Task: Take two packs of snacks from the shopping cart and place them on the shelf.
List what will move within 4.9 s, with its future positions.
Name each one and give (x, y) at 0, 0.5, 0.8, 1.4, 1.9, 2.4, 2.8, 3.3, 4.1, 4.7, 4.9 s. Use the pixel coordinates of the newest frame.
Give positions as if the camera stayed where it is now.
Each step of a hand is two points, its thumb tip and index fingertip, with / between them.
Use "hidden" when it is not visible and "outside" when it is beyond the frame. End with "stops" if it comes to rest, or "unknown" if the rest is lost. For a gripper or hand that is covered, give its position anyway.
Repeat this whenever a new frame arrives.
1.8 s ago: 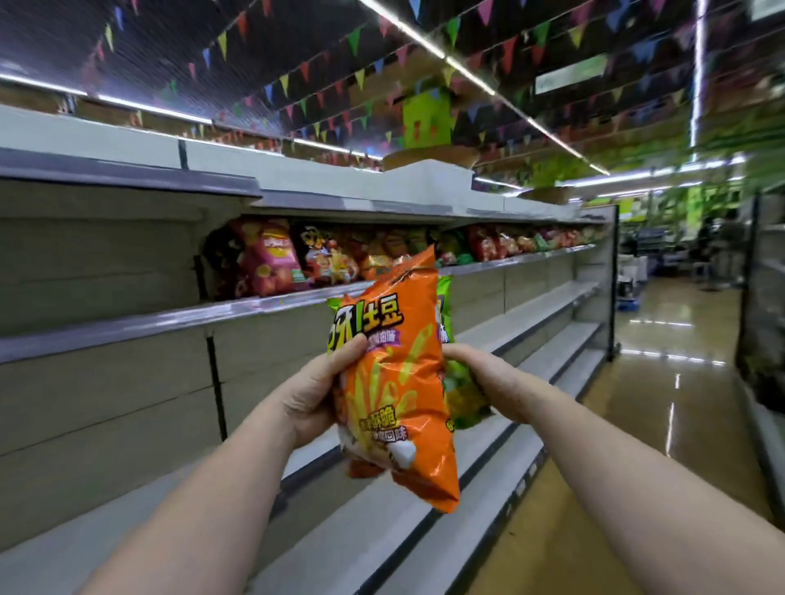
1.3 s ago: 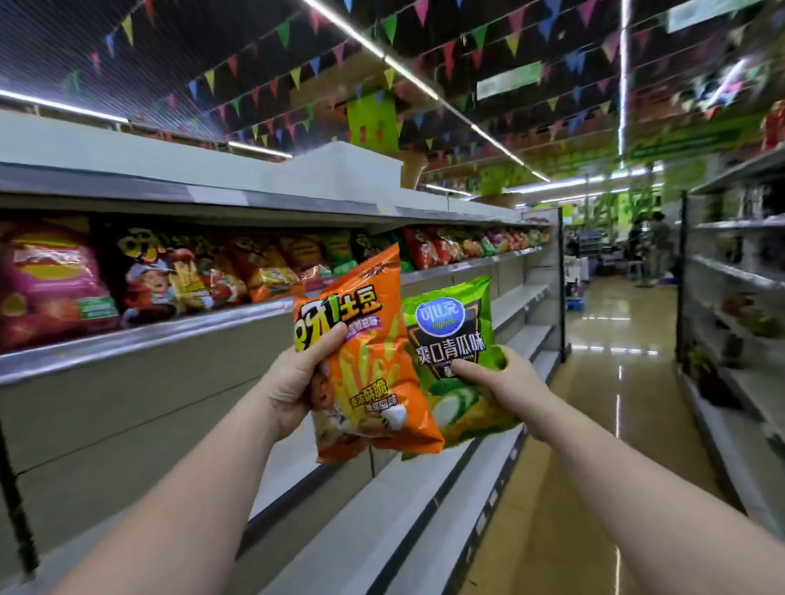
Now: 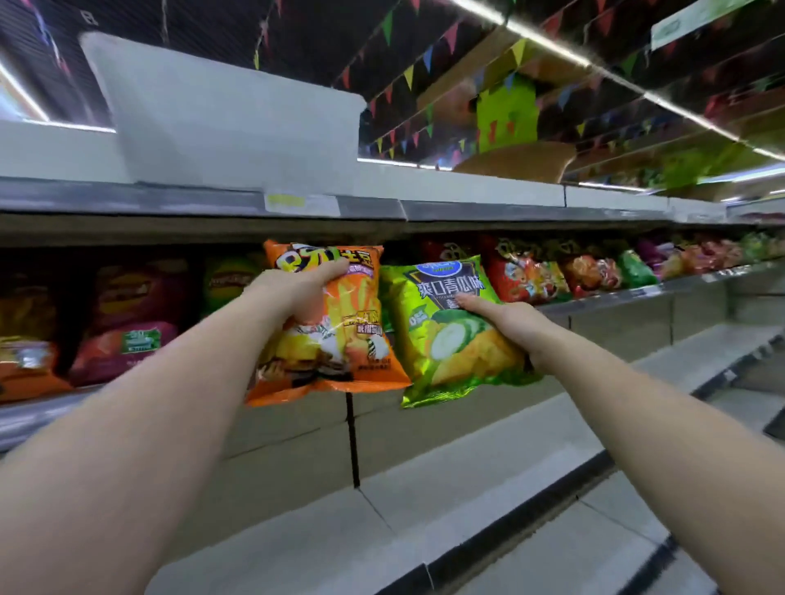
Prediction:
orange potato stick snack bag: (327, 337) (340, 300) (337, 296) (338, 291) (339, 291) (344, 291) (344, 291) hidden hidden hidden hidden
green cucumber chip bag: (451, 329) (433, 288) (420, 286) (411, 288) (414, 286) (444, 283) hidden hidden hidden hidden hidden
right hand: (447, 292)/(462, 318) (423, 260)/(433, 283) (418, 260)/(429, 276) (430, 270)/(442, 256) (394, 293)/(400, 264) (383, 284)/(372, 255) (175, 381)/(162, 334) unknown

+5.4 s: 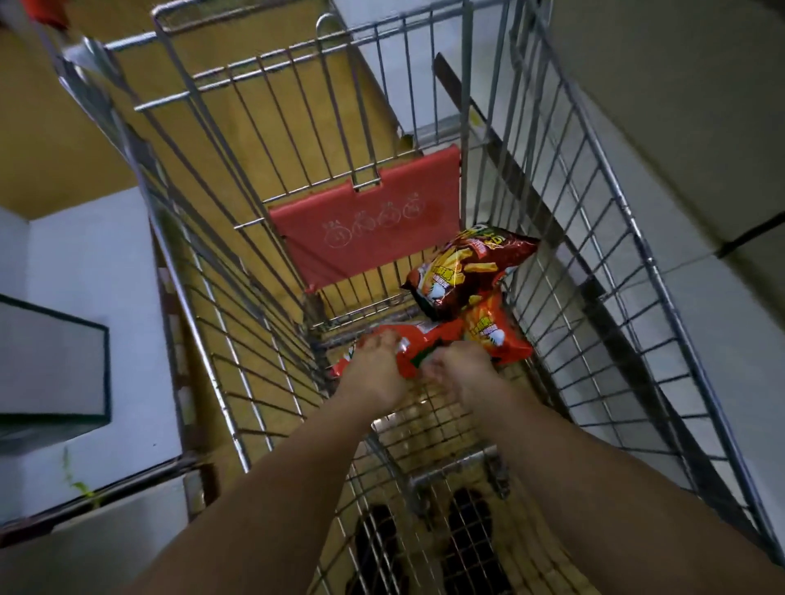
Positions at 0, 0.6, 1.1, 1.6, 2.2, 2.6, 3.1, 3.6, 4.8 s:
red tomato potato stick bag: (399, 350) (371, 387) (391, 310) (396, 288) (358, 293) (355, 240) hidden hidden hidden
dark brown potato stick bag: (466, 267) (466, 267) (466, 267) (466, 267) (469, 267) (479, 244) hidden hidden hidden
left hand: (411, 373)/(396, 329) (376, 372)/(368, 333) (383, 298)/(335, 227) (419, 287)/(379, 263) (382, 283)/(339, 267) (384, 210)/(325, 195) unknown
right hand: (428, 361)/(427, 358) (399, 422)/(392, 361) (400, 304)/(397, 295) (482, 235)/(457, 261) (462, 257)/(484, 267) (476, 241)/(481, 228) unknown

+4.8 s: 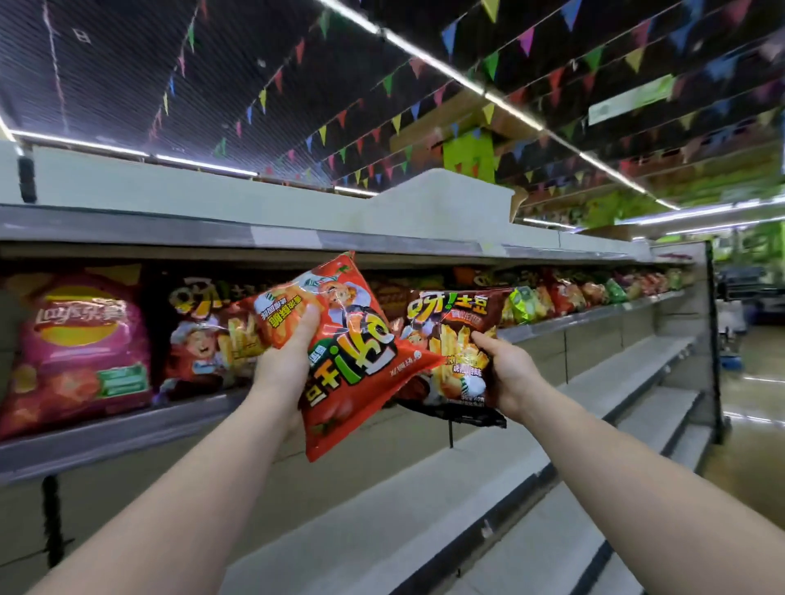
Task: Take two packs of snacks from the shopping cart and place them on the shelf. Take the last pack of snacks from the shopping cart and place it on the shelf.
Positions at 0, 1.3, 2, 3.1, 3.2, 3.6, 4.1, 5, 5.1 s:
red tomato potato stick bag: (343, 350) (440, 313) (409, 317) (399, 319) (403, 315) (403, 305) (411, 308) hidden hidden
dark brown potato stick bag: (451, 353) (446, 301) stops
left hand: (319, 293)/(325, 331) (439, 280)/(390, 310) (401, 282)/(365, 314) (400, 298)/(359, 294) (406, 290)/(357, 289) (402, 295)/(363, 305) (421, 308)/(382, 289) outside unknown
right hand: (466, 336)/(458, 336) (444, 306)/(447, 285) (422, 318)/(408, 298) (423, 300)/(418, 277) (420, 305)/(415, 286) (416, 312)/(415, 291) (425, 313)/(425, 292) outside unknown

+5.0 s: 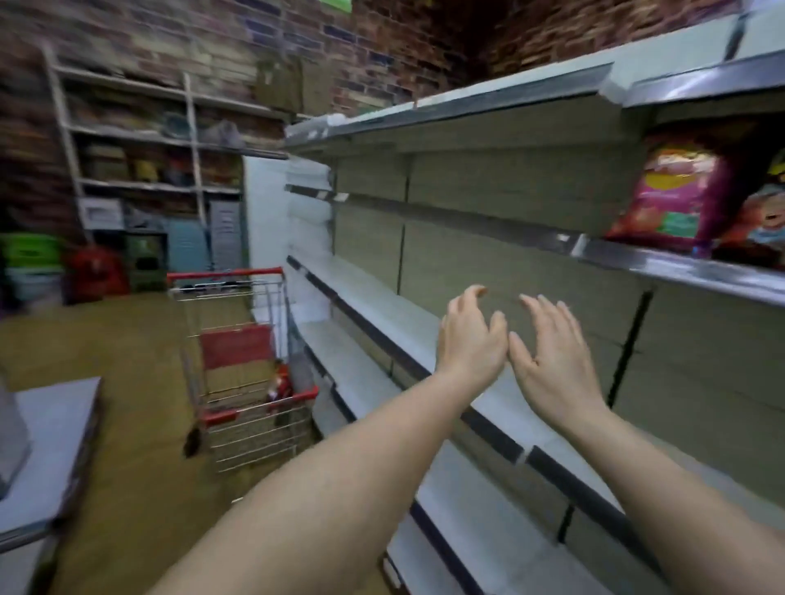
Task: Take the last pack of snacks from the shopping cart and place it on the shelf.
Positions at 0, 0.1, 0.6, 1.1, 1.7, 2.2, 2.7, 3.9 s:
red tomato potato stick bag: (281, 383) (281, 383) (281, 383) (281, 383) (275, 381) (270, 389) (290, 298) (581, 255)
left hand: (494, 310)/(479, 286) (390, 326)/(383, 306) (217, 354)/(211, 345) (248, 341)/(246, 339) (258, 345)/(258, 346) (253, 359)/(253, 360) (270, 275)/(258, 278) (518, 238)/(547, 235)
right hand: (506, 329)/(517, 291) (401, 339)/(414, 310) (258, 371)/(271, 354) (267, 363)/(274, 362) (270, 367)/(276, 369) (274, 375)/(279, 379) (285, 299)/(285, 296) (517, 281)/(582, 256)

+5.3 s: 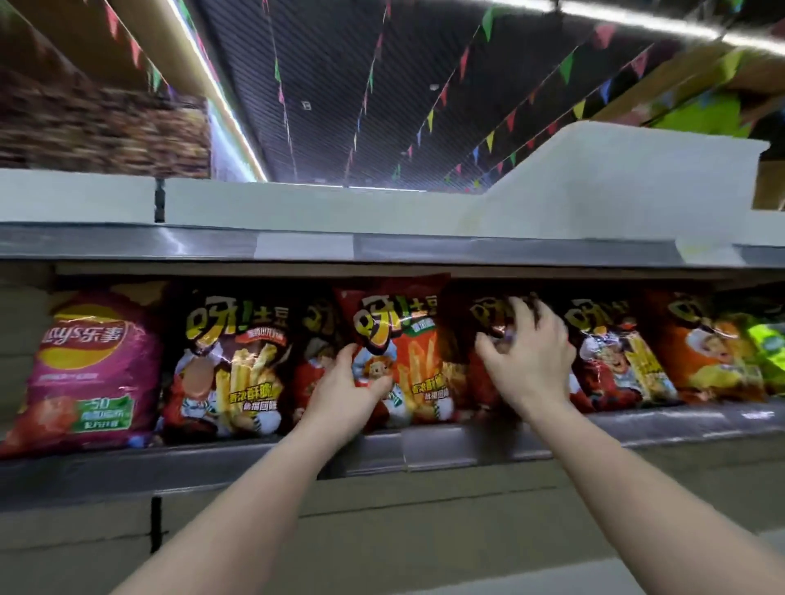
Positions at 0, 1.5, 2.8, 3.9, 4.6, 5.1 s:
red tomato potato stick bag: (399, 352) (380, 362) (382, 360) hidden hidden hidden
left hand: (392, 370)/(360, 339) (342, 324)/(325, 283) (333, 355)/(308, 297) outside/(757, 323) outside outside
right hand: (480, 333)/(512, 300) (380, 330)/(408, 284) (441, 318)/(480, 283) (742, 400)/(725, 377) outside outside

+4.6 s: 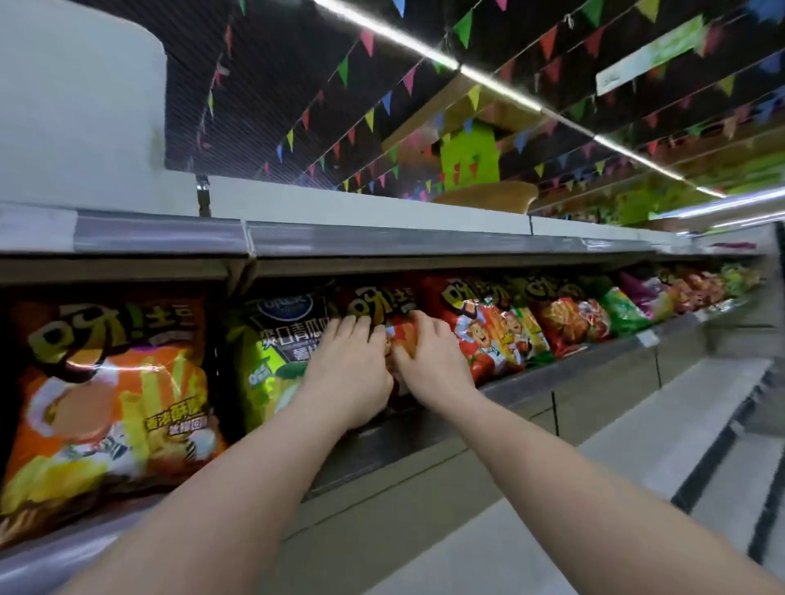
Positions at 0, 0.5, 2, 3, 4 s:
left hand: (390, 356)/(382, 315) (429, 380)/(381, 300) (598, 326)/(557, 306) (630, 324)/(592, 321) (631, 320)/(616, 299)
right hand: (394, 338)/(410, 307) (391, 344)/(412, 305) (580, 315)/(584, 296) (619, 308)/(618, 291) (616, 297)/(593, 304)

